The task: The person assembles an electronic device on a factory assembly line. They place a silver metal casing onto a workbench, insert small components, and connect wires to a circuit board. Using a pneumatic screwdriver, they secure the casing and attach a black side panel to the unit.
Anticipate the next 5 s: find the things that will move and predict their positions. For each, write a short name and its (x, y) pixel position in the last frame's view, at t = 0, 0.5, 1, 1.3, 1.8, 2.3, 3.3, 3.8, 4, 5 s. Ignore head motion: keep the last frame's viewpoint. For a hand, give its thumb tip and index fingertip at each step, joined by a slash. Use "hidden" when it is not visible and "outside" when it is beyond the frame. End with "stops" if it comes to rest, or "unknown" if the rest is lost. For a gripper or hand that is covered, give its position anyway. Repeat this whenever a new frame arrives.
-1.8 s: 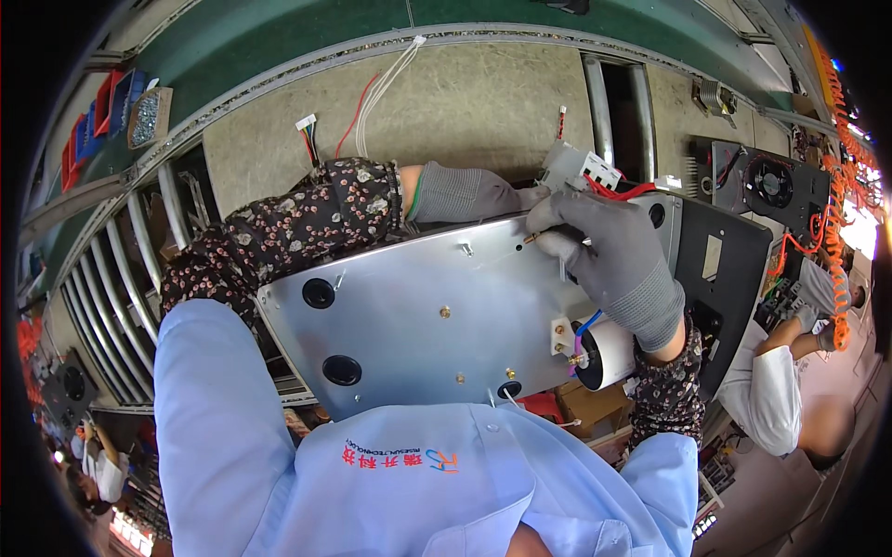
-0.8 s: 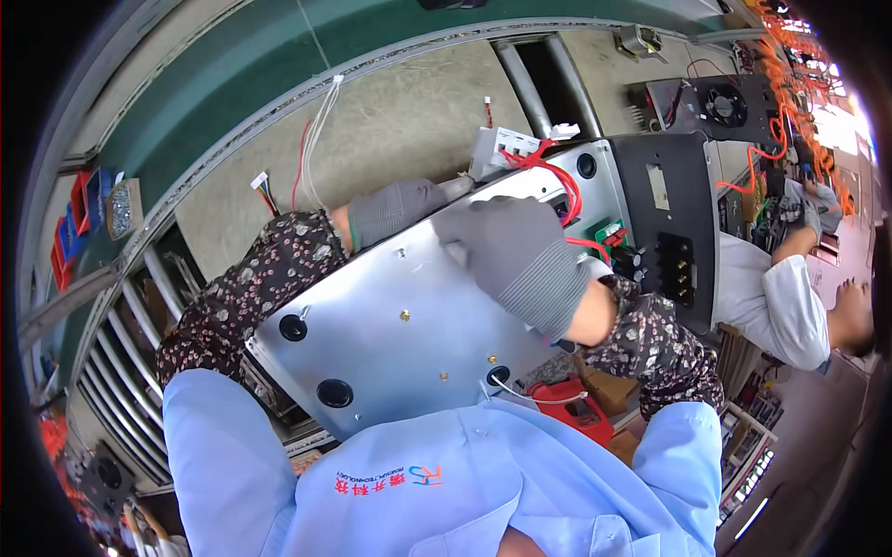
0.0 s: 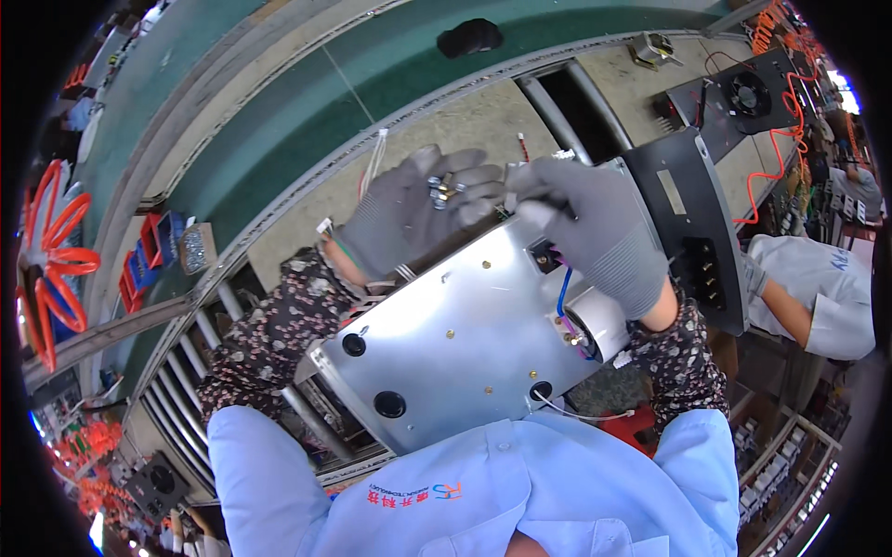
handful of small screws and nuts: (443, 189) (443, 188) (443, 187) hidden hidden hidden hidden hidden hidden (524, 414)
left hand: (437, 146)/(486, 159) (460, 193)/(510, 196) (456, 149)/(462, 173) (511, 222)/(491, 216) (544, 222)/(513, 214) (552, 221)/(519, 216) (556, 225)/(514, 224) (556, 231)/(515, 226) (549, 229)/(511, 226) (527, 404)/(544, 370)
right hand: (523, 218)/(514, 199) (488, 242)/(479, 229) (613, 189)/(605, 175) (584, 205)/(575, 193) (583, 219)/(583, 202) (578, 219)/(584, 208) (593, 220)/(597, 214) (590, 226)/(599, 221) (584, 230)/(592, 215) (623, 413)/(624, 390)

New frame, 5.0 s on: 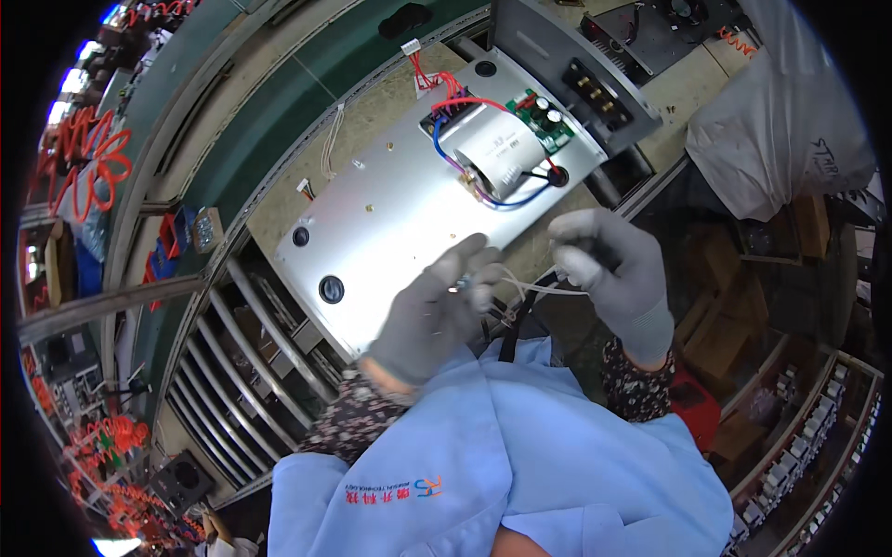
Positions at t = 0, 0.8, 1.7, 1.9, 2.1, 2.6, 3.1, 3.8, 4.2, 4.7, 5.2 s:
handful of small screws and nuts: (461, 284) (587, 244) hidden hidden hidden hidden hidden hidden hidden hidden hidden
brass screw: hidden (600, 257) (597, 204) hidden hidden hidden hidden hidden hidden hidden hidden
left hand: (448, 258)/(481, 245) (574, 234)/(593, 203) (559, 191)/(557, 179) (564, 178)/(556, 165) (560, 167)/(547, 156) (565, 188)/(555, 176) (560, 183)/(550, 163) (567, 177)/(559, 158) (571, 176)/(564, 158) (549, 177)/(552, 162) (532, 217)/(529, 204)
right hand: (563, 257)/(560, 235) (609, 264)/(603, 243) (607, 195)/(591, 197) (590, 173)/(579, 171) (567, 163)/(560, 158) (554, 185)/(549, 180) (558, 176)/(552, 168) (545, 167)/(559, 142) (547, 165)/(565, 143) (564, 172)/(567, 146) (552, 228)/(535, 187)

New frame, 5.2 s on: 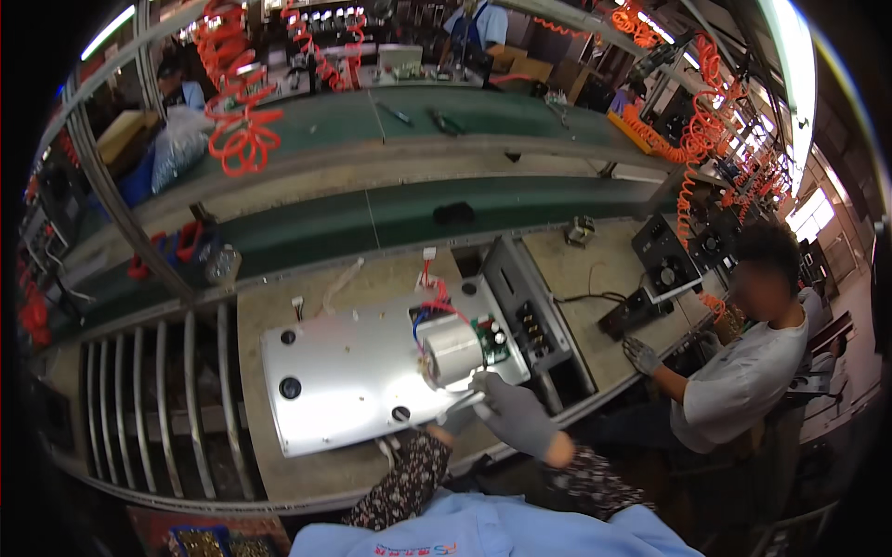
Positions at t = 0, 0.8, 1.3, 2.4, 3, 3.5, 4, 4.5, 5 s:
pneumatic screwdriver: hidden hidden hidden (510, 392) (483, 374) (483, 368) (479, 362) (475, 359) (467, 358)
left hand: (466, 404)/(468, 394) (413, 444)/(420, 434) (403, 433)/(419, 418) (409, 417)/(412, 410) (425, 395)/(424, 382) (419, 389)/(413, 376) (434, 398)/(432, 393) stops
right hand: (477, 407)/(474, 375) (579, 41)/(582, 38) unknown

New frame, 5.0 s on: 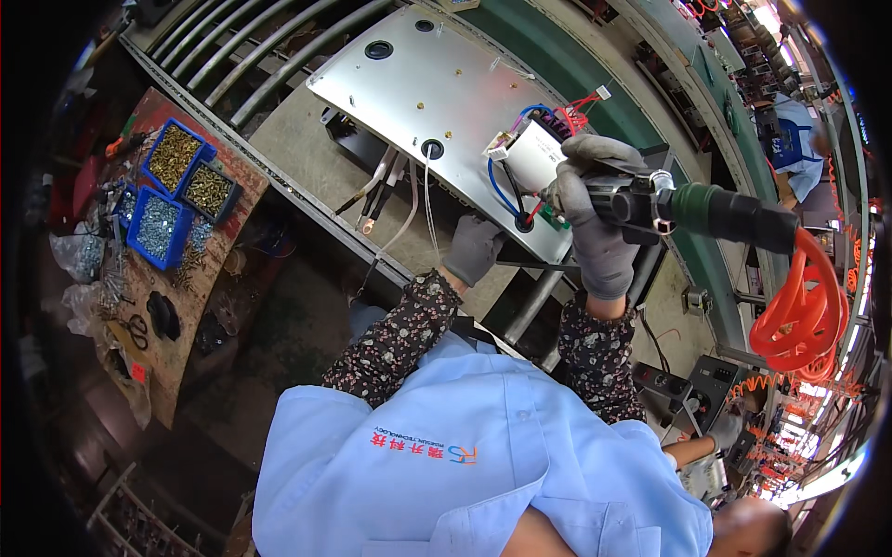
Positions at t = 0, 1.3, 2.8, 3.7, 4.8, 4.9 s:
pneumatic screwdriver: (641, 202) (615, 90) (598, 62) (577, 44) stops
left hand: (507, 235)/(511, 231) (356, 207)/(378, 217) (467, 191)/(469, 183) (478, 167)/(480, 158) (479, 188)/(478, 165) (477, 193)/(480, 169)
right hand: (567, 176)/(583, 150) (550, 77)/(563, 56) (526, 67)/(531, 42) (522, 60)/(524, 30) (512, 63)/(520, 40) (517, 64)/(524, 41)

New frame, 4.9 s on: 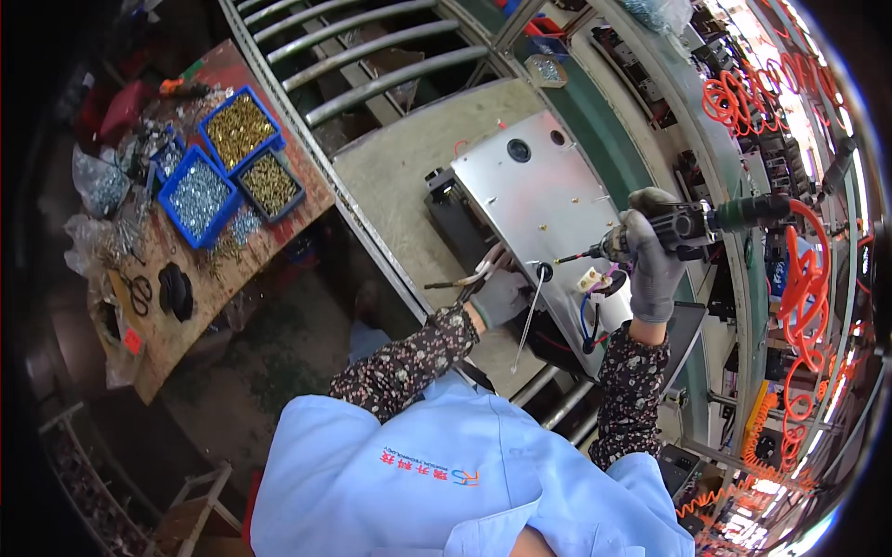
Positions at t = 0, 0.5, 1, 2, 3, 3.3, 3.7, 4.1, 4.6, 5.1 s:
pneumatic screwdriver: (679, 227) (678, 246) (726, 253) (723, 223) (723, 240) (719, 237) (717, 243) (699, 204) (673, 158) (682, 176)
left hand: (531, 283)/(541, 263) (512, 298)/(518, 293) (503, 180)/(493, 219) (579, 224)/(576, 233) (568, 228)/(573, 241) (594, 227)/(573, 231) (589, 231)/(570, 238) (588, 224)/(574, 229) (577, 218)/(564, 224) (573, 219)/(562, 227)
right hand: (633, 219)/(643, 200) (630, 232)/(641, 215) (695, 223)/(708, 216) (685, 204)/(701, 198) (678, 212)/(694, 204) (680, 209)/(691, 205) (685, 211)/(694, 206) (651, 164)/(668, 158) (654, 172)/(666, 164) (669, 178)/(681, 172)

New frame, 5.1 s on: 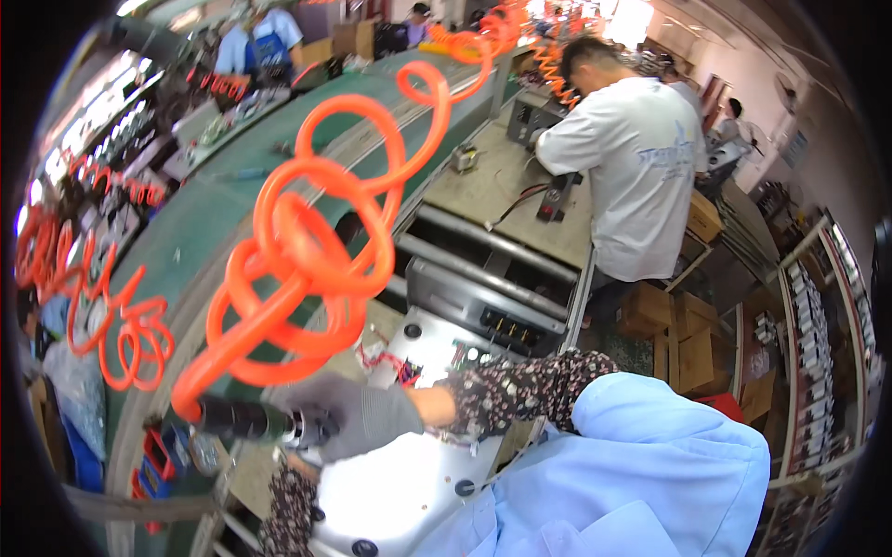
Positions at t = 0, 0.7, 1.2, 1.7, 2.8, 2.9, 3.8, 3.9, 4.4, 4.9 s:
pneumatic screwdriver: (290, 425) (389, 301) (383, 323) (374, 310) (389, 358) (384, 360) (372, 299) (369, 298) (319, 264) (303, 225)
left hand: (356, 417)/(369, 424) (334, 398)/(350, 394) (386, 379)/(393, 372) (398, 387)/(407, 377) (393, 394)/(400, 387) (389, 398)/(395, 390) (388, 381)/(389, 372) (393, 368)/(392, 359) (333, 359)/(325, 350) (503, 555)/(501, 551)
right hand: (313, 454)/(283, 423) (365, 338)/(348, 297) (367, 369)/(340, 333) (351, 346)/(336, 315) (365, 403)/(331, 354) (357, 402)/(333, 361) (351, 358)/(328, 331) (348, 348)/(326, 325) (312, 321)/(303, 301) (290, 248)/(276, 240)

